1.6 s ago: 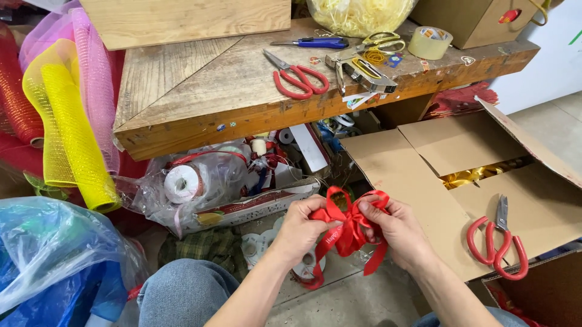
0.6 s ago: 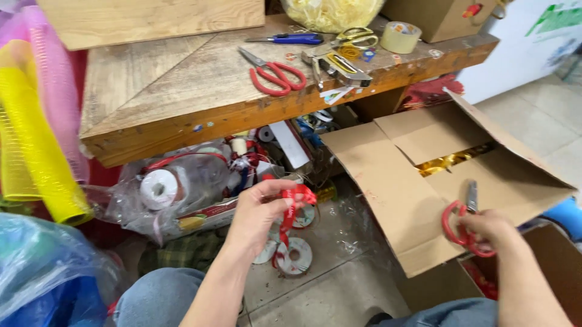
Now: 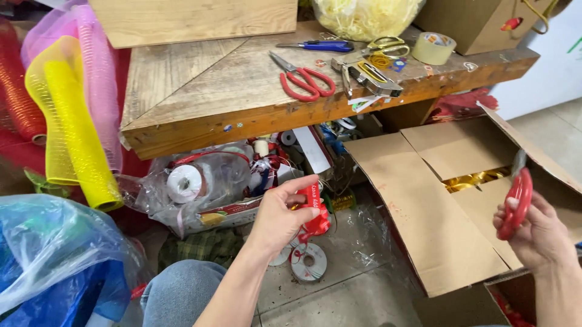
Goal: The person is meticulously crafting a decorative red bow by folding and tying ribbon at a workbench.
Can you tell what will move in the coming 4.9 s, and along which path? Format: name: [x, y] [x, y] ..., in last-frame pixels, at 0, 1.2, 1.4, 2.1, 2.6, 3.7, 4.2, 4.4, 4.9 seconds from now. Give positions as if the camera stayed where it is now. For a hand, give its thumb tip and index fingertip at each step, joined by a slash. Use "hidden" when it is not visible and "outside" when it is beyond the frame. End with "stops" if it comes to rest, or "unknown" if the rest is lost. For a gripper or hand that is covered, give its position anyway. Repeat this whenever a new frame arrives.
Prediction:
finished red ribbon bow: [314, 211] [320, 203] [317, 202] [293, 184] [308, 193] [299, 189] [298, 190] [299, 189] [289, 183]
large red-handled scissors: [517, 195] [367, 258] [366, 257] [372, 255] [355, 257] [351, 256] [350, 256] [351, 256] [431, 222]
left hand: [320, 211]/[321, 179] [336, 225]/[326, 172] [335, 223]/[327, 173] [308, 190]/[304, 160] [320, 200]/[314, 172] [320, 199]/[310, 172] [317, 197]/[309, 171] [318, 197]/[310, 171] [298, 184]/[311, 180]
right hand: [508, 204]/[522, 189] [368, 252]/[342, 252] [364, 257]/[343, 253] [390, 254]/[343, 244] [372, 244]/[324, 238] [365, 243]/[315, 246] [360, 245]/[322, 248] [358, 245]/[322, 249] [413, 213]/[419, 207]

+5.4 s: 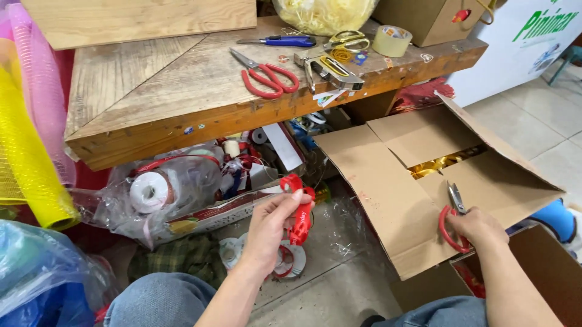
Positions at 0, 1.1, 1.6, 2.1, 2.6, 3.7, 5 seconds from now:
red printed ribbon length: hidden [252, 264] [272, 265] [258, 208] [355, 183] [339, 198] [343, 203]
white spool of red ribbon: [288, 259] [288, 259] [288, 259] [268, 263] [288, 268] stops
left hand: [300, 194]/[312, 199] [300, 160]/[306, 168] [271, 156]/[278, 161] [281, 158]/[287, 162] [347, 216]/[353, 206] [328, 207]/[329, 201] [339, 208]/[338, 209]
right hand: [449, 215]/[461, 230] [443, 255]/[444, 232] [294, 297]/[289, 284] [311, 201]/[306, 194] [394, 173]/[394, 151] [364, 176]/[356, 178] [339, 198]/[331, 194]

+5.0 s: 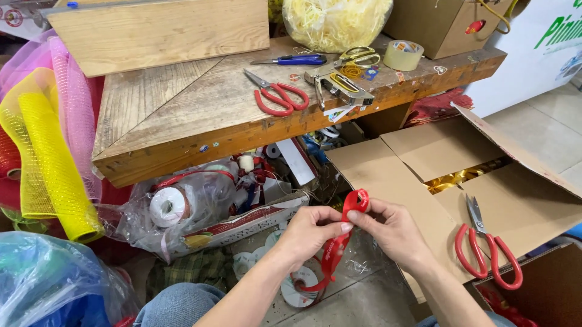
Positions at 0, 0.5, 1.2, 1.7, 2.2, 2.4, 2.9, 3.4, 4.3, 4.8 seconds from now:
red printed ribbon length: [346, 223] [336, 213] [323, 206] [326, 209] [328, 211] [328, 213] [332, 218] [329, 211] [337, 212] [340, 209]
thin gold wire: hidden [463, 188] [461, 189] [347, 211] [346, 212] [344, 216] [344, 215] [343, 215] [349, 212] [360, 201]
left hand: [349, 224]/[349, 226] [336, 217]/[335, 217] [334, 208]/[332, 207] [337, 208]/[333, 206] [339, 211]/[336, 208] [339, 212]/[338, 212] [339, 217]/[343, 214] [339, 210]/[336, 210] [340, 214]/[341, 208] [341, 210]/[336, 200]
right hand: [349, 215]/[341, 211] [464, 197]/[465, 193] [463, 190]/[463, 197] [359, 213]/[356, 210] [357, 214]/[354, 212] [351, 220]/[349, 215] [344, 225]/[341, 218] [351, 221]/[348, 215] [356, 219]/[353, 213] [356, 215]/[349, 214]

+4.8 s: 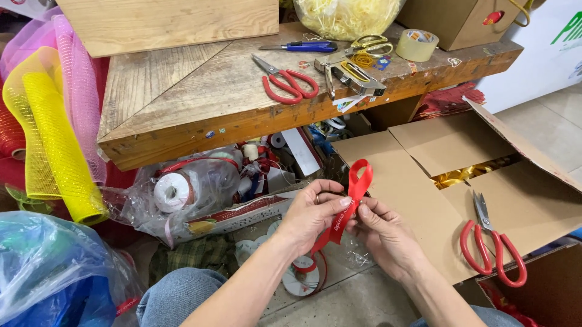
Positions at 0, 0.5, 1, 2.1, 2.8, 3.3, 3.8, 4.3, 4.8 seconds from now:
red printed ribbon length: [352, 200] [359, 206] [392, 191] [363, 235] [347, 221] [360, 218] [361, 216] [358, 219] [357, 213]
thin gold wire: [366, 194] [377, 184] [387, 174] hidden hidden [351, 209] hidden hidden hidden
left hand: [348, 202]/[342, 191] [354, 207]/[343, 187] [377, 240]/[369, 235] [348, 223]/[346, 247] [328, 186]/[333, 188] [339, 208]/[326, 188] [345, 216]/[349, 195] [351, 221]/[356, 199] [346, 219]/[355, 197]
right hand: [362, 208]/[354, 205] [360, 210]/[351, 201] [398, 181]/[401, 182] [356, 242]/[350, 242] [349, 233]/[352, 234] [367, 208]/[361, 208] [366, 205]/[360, 209] [364, 205]/[365, 211] [360, 211]/[356, 210]

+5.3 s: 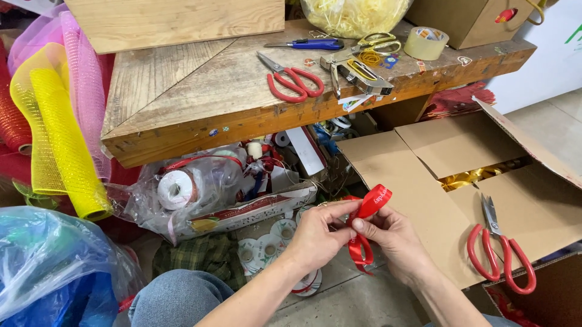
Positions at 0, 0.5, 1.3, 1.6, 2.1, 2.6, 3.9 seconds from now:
red printed ribbon length: [364, 221] [374, 217] [385, 224] [383, 226] [386, 222] [379, 220] [377, 217]
left hand: [354, 232]/[366, 204] [348, 227]/[352, 194] [354, 235]/[357, 217] [351, 224]/[352, 213] [347, 216]/[345, 208] [344, 228]/[356, 206] [353, 227]/[360, 198]
right hand: [356, 224]/[353, 212] [364, 222]/[365, 217] [376, 229]/[372, 226] [375, 229]/[371, 229] [376, 225]/[371, 225] [371, 222]/[368, 219] [370, 216]/[362, 216]

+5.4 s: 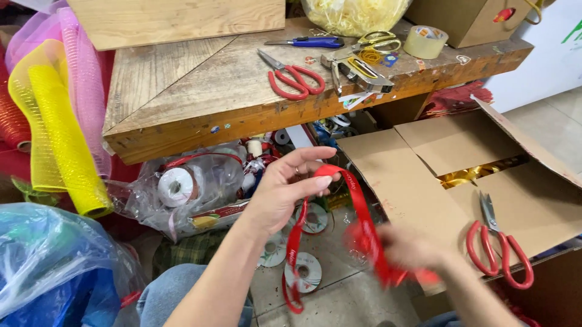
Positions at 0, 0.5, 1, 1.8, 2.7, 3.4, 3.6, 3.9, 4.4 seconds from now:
red printed ribbon length: [368, 236] [358, 255] [354, 247] [373, 220] [369, 221] [366, 228] [368, 228] [383, 227] [374, 224]
left hand: [331, 185]/[337, 157] [337, 260]/[339, 237] [354, 226]/[367, 234] [344, 217]/[347, 200] [350, 225]/[354, 200] [346, 231]/[363, 206] [354, 235]/[368, 205] [344, 226]/[346, 200] [344, 213]/[334, 211]

